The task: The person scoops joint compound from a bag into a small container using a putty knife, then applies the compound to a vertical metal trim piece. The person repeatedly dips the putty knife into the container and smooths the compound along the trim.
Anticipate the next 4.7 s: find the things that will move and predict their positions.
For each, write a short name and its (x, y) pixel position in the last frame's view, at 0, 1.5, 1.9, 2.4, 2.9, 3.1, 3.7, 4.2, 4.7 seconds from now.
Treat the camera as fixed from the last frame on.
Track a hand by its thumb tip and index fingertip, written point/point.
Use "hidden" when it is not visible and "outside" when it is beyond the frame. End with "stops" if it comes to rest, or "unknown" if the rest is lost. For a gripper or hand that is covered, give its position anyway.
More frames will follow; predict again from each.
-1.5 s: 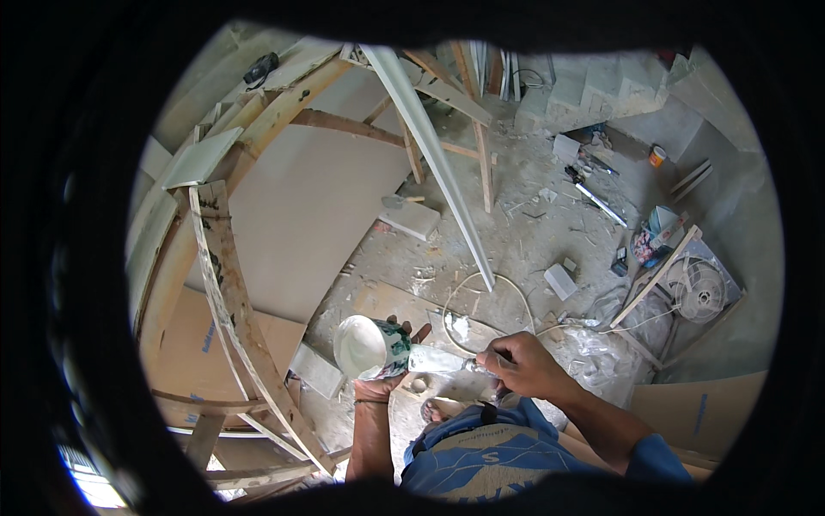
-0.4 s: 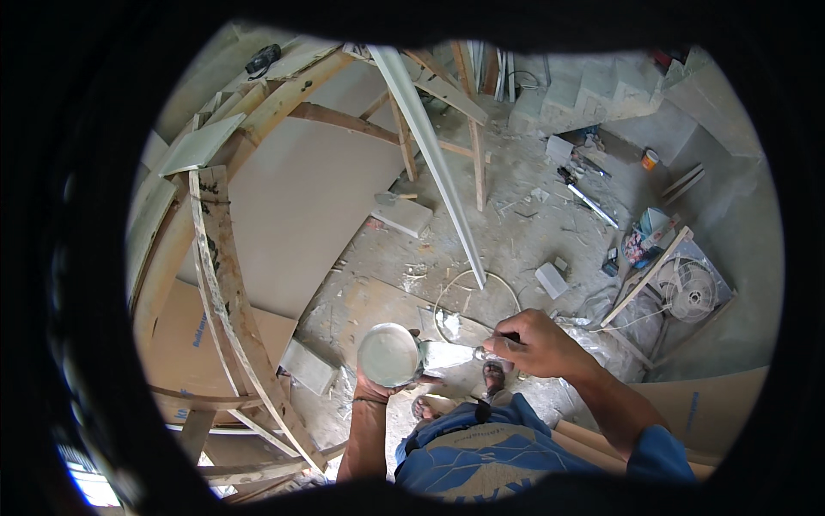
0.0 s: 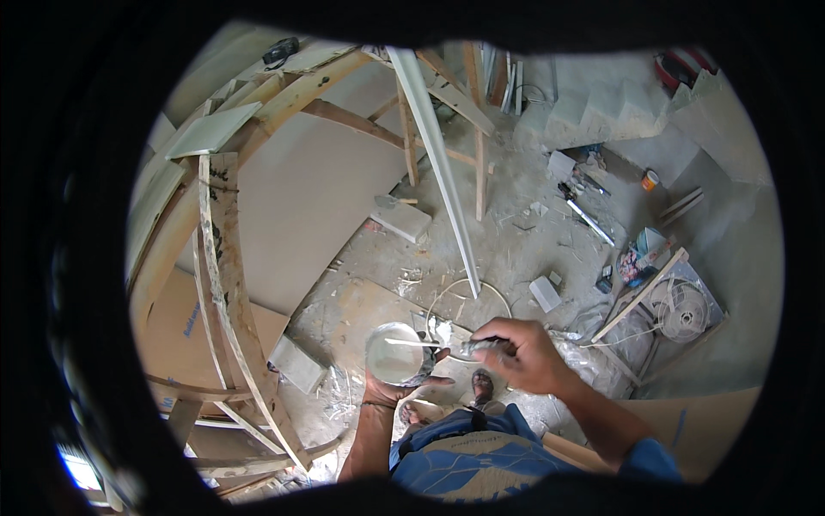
small green-labeled compound tub: (397, 355) (405, 347) (426, 359) (424, 354) (444, 353) (460, 343) (486, 304) (469, 262) (454, 251)
putty knife: (451, 344) (457, 345) (442, 370) (427, 368) (453, 366) (480, 343) (515, 292) (479, 231) (476, 235)
left hand: (377, 333)/(418, 327) (374, 340)/(392, 328) (393, 352)/(412, 337) (394, 349)/(412, 339) (415, 343)/(435, 334) (430, 334)/(451, 324) (456, 298)/(473, 286) (441, 258)/(456, 250) (424, 254)/(437, 239)
right hand: (479, 356)/(480, 345) (485, 349)/(487, 340) (448, 363)/(459, 361) (434, 379)/(433, 367) (465, 371)/(464, 361) (488, 355)/(489, 345) (522, 303)/(522, 291) (495, 242)/(484, 238) (486, 240)/(498, 234)

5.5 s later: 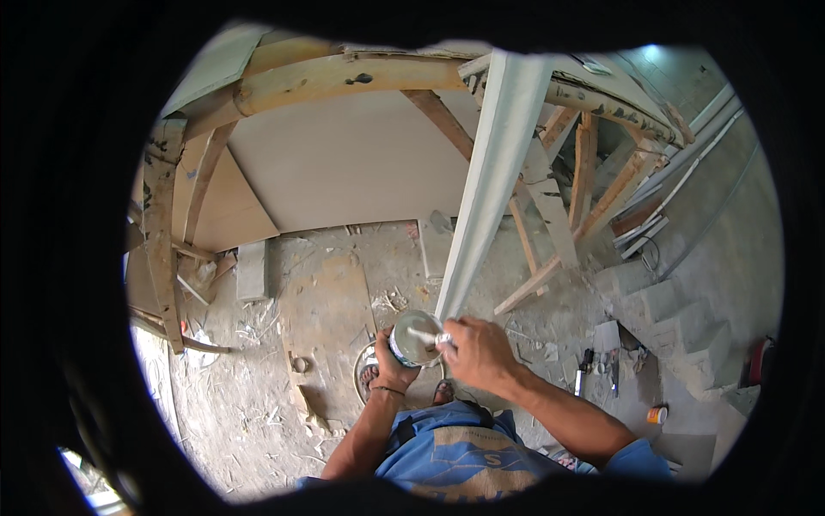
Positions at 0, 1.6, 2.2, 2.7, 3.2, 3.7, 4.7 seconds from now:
small green-labeled compound tub: (415, 339) (389, 331) (388, 329) (389, 324) (363, 309) (366, 304) (407, 329)
putty knife: (436, 339) (440, 351) (440, 348) (414, 333) (451, 351) (427, 351) (438, 340)
left hand: (389, 327)/(413, 319) (365, 326)/(392, 311) (364, 322)/(385, 310) (362, 319)/(386, 303) (340, 308)/(362, 289) (338, 310)/(359, 290) (371, 309)/(398, 301)
right hand: (440, 354)/(449, 346) (469, 369)/(460, 356) (460, 349)/(459, 361) (438, 350)/(437, 334) (473, 360)/(471, 361) (449, 356)/(445, 364) (444, 345)/(454, 342)

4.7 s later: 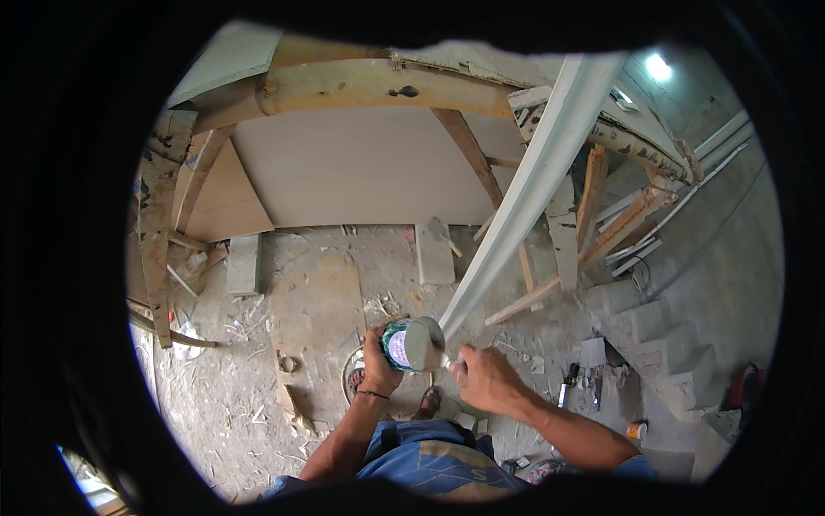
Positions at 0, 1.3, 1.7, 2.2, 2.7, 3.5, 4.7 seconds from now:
small green-labeled compound tub: (411, 346) hidden (412, 318) (411, 323) hidden hidden hidden
putty knife: (447, 362) hidden hidden (464, 345) (588, 264) hidden hidden
left hand: (376, 324)/(404, 316) (389, 316)/(420, 316) (378, 311)/(403, 300) (376, 316)/(399, 305) (359, 316)/(382, 300) (353, 293)/(386, 275) unknown
right hand: (453, 368)/(463, 365) (452, 354)/(446, 352) (447, 347)/(449, 348) (487, 355)/(480, 362) (488, 373)/(481, 374) unknown

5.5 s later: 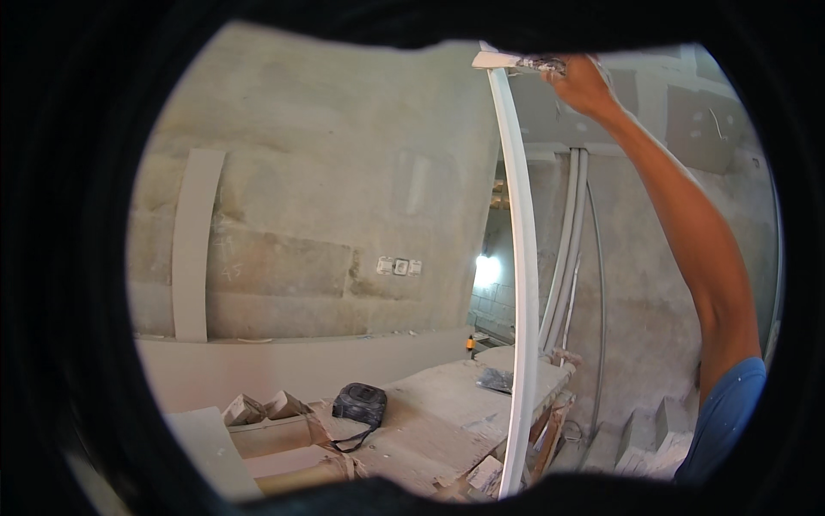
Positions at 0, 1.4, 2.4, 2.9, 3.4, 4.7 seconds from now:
putty knife: (521, 62) outside outside outside outside (561, 232)
right hand: (547, 71)/(536, 58) outside outside outside outside (593, 247)/(584, 234)

